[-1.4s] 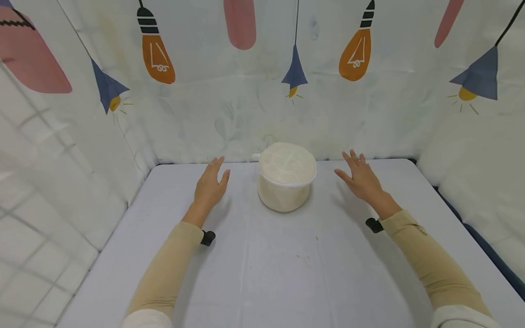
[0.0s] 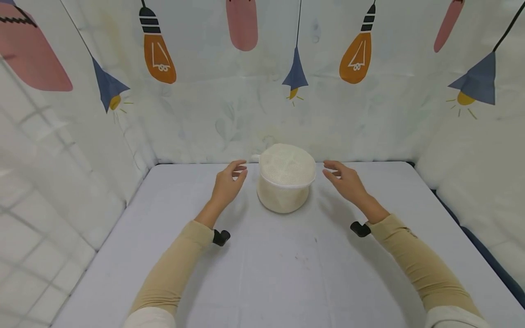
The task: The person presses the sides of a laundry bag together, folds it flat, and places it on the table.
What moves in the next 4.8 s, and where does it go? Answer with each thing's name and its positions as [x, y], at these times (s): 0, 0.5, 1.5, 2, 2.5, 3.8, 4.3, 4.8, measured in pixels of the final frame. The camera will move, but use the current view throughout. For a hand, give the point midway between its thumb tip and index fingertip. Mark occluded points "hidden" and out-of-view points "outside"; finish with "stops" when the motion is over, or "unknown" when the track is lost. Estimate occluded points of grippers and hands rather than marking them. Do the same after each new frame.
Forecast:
left hand: [237, 166] [248, 166] [253, 166] [253, 167] [253, 169] [252, 174] [253, 176] [253, 179]
right hand: [318, 167] [311, 169] [307, 170] [308, 170] [306, 171] [304, 177] stops

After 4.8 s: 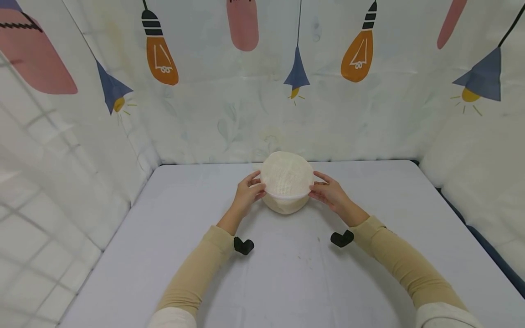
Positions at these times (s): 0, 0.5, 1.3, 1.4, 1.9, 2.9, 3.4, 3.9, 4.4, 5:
left hand: [255, 179] [255, 180] [254, 183] [254, 184] [254, 185] [253, 188] [254, 189] [254, 190] [251, 188] [254, 184]
right hand: [305, 180] [305, 181] [303, 183] [303, 183] [302, 184] [301, 186] [301, 186] [300, 186] [300, 184] [296, 185]

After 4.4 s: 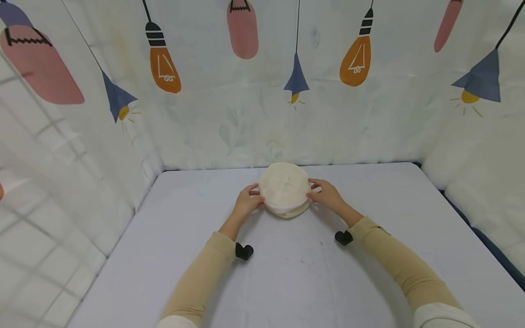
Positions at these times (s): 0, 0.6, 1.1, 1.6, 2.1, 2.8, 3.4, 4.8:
left hand: [253, 192] [256, 188] [263, 189] [271, 189] unknown
right hand: [301, 187] [297, 189] [286, 188] [281, 191] [281, 193] stops

